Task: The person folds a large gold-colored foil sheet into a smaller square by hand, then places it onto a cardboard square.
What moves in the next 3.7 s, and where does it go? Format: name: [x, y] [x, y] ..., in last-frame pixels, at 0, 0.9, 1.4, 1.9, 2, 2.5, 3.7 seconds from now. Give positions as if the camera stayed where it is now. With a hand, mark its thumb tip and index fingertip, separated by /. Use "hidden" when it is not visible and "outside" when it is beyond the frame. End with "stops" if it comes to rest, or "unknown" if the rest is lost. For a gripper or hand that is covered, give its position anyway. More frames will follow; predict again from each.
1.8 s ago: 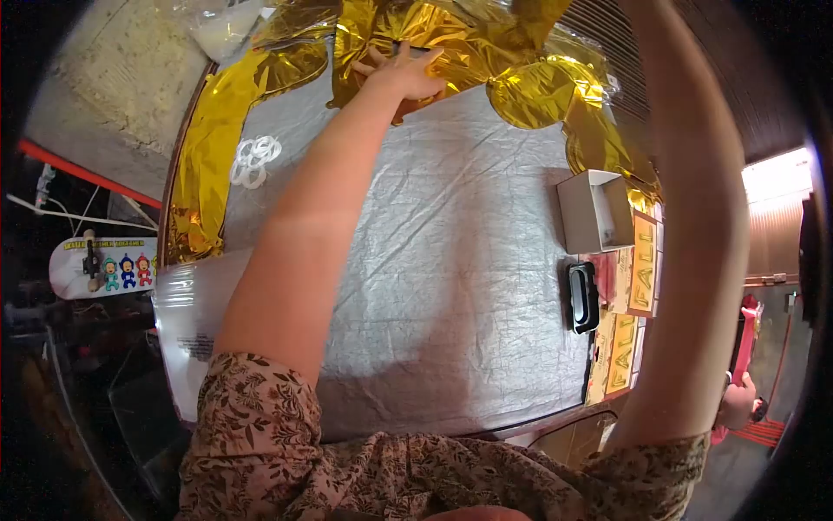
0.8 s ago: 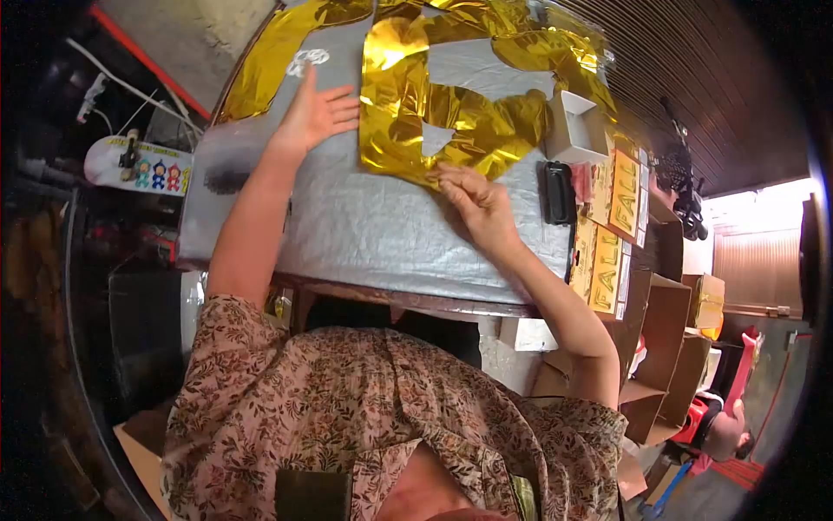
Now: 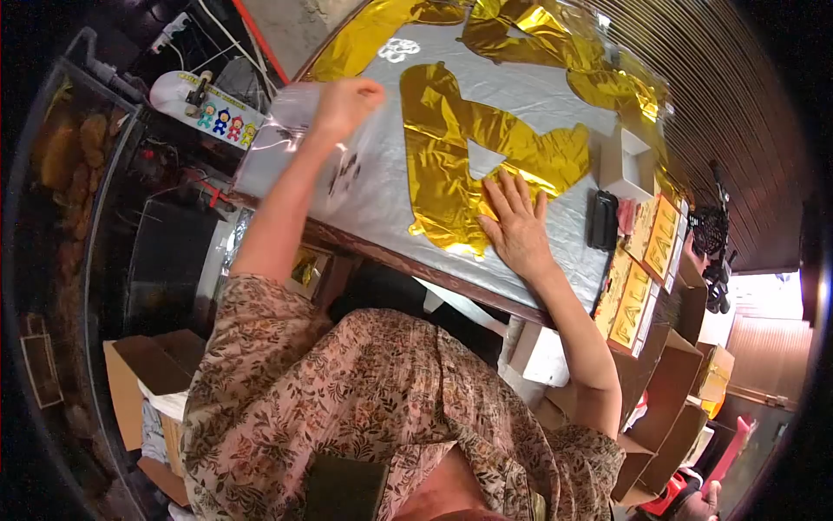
gold foil letter balloon: [362, 33] [381, 35] [380, 41] [374, 41] [374, 41] [371, 42] [362, 44]
left hand: [383, 98]/[376, 90] [334, 74]/[338, 66] [337, 56]/[337, 60] [332, 33]/[330, 35] [334, 33]/[332, 33] [333, 37]/[336, 31] [346, 37]/[344, 30]
right hand: [483, 217]/[490, 180] [388, 66]/[389, 47] [388, 52]/[381, 33] [366, 43]/[368, 46] [363, 43]/[365, 45] [368, 24]/[368, 33] [354, 32]/[355, 17]

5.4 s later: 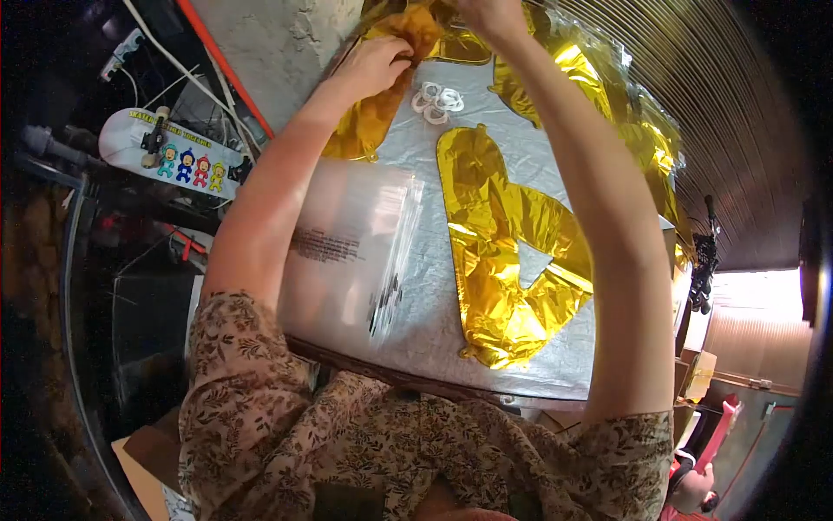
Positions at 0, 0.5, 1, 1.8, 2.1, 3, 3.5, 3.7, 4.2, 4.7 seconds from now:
gold foil letter balloon: [404, 36] [499, 73] [605, 143] [532, 229] stops

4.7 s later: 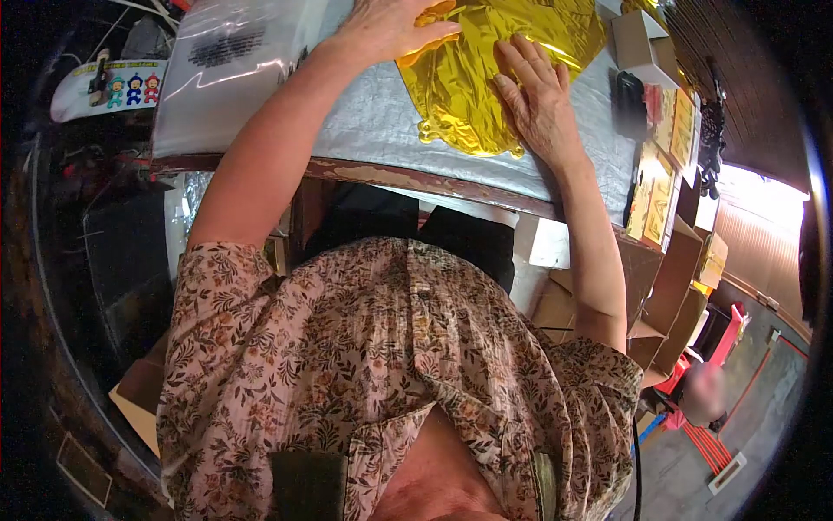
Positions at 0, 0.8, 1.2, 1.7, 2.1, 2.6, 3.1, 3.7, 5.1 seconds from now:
gold foil letter balloon: [653, 19] [653, 19] [653, 19] [653, 19] [653, 19] [653, 19] [678, 58] [679, 75] [659, 21]
left hand: [454, 28]/outside [454, 34]/outside [453, 32]/outside [454, 32]/outside [454, 9]/outside [704, 57]/[702, 52] [687, 43]/[684, 39] [682, 67]/[681, 63] outside

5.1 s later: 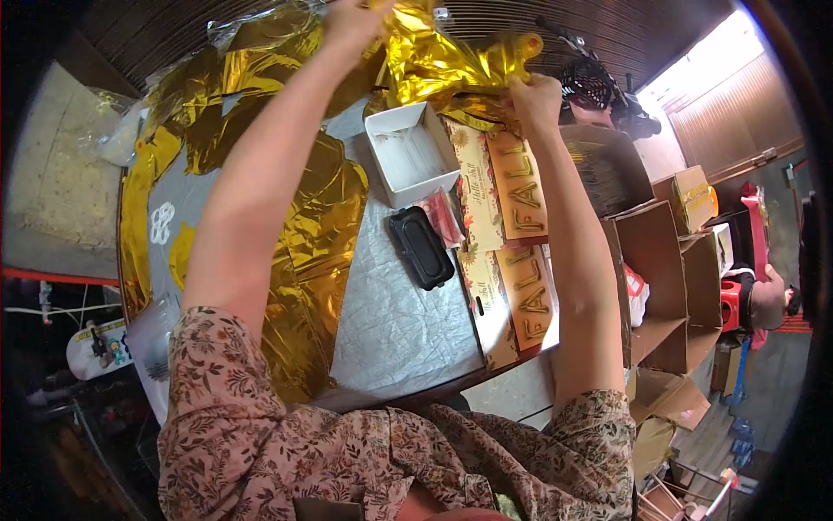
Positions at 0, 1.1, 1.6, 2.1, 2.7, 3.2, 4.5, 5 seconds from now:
gold foil letter balloon: [440, 59] [160, 71] [140, 273] [206, 214] [228, 229] [253, 308] stops
right hand: [510, 74]/[511, 81] [372, 70]/[376, 56] unknown

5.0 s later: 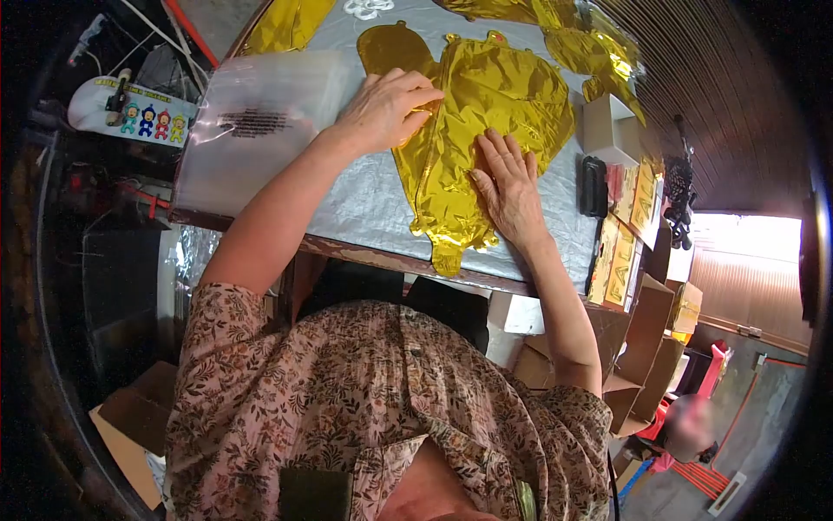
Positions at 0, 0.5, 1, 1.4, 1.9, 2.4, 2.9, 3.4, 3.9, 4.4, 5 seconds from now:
gold foil letter A balloon: [424, 146] [424, 146] [424, 146] [424, 146] [424, 146] [424, 146] [424, 146] [424, 146] [424, 146] [413, 134] [419, 128]
left hand: [425, 114]/[434, 100] [425, 112]/[435, 100] [424, 113]/[442, 89] [429, 113]/[444, 98] [435, 121]/[440, 102] [426, 109]/[432, 93] [423, 109]/[433, 92] [424, 105]/[435, 88] [416, 86]/[411, 66] [392, 61]/[358, 42] [447, 80]/[431, 69]

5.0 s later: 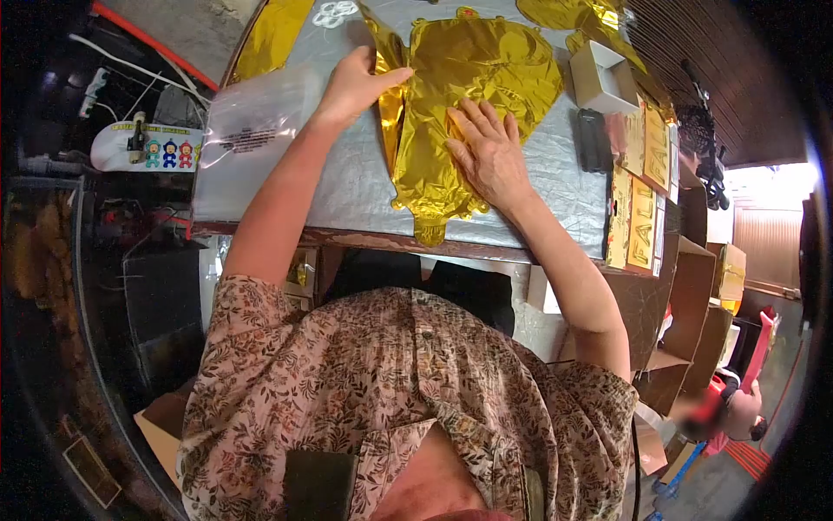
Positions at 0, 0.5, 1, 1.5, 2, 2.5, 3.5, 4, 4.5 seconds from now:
gold foil letter A balloon: [401, 115] [429, 110] [428, 103] [428, 114] [423, 121] [414, 118] [412, 118] [425, 109] [432, 104]
left hand: [407, 63]/[395, 57] [430, 84]/[439, 75] [418, 57]/[433, 50] [422, 55]/[426, 49] [436, 70]/[436, 54] [434, 71]/[436, 55] [433, 72]/[433, 58] [430, 62]/[435, 51] [419, 47]/[422, 30]
right hand: [452, 143]/[455, 110] [452, 143]/[455, 110] [452, 143]/[455, 109] [451, 144]/[454, 111] [448, 141]/[445, 101] [416, 169]/[400, 151] [446, 215]/[385, 192] [431, 172]/[417, 137] [431, 172]/[419, 138]

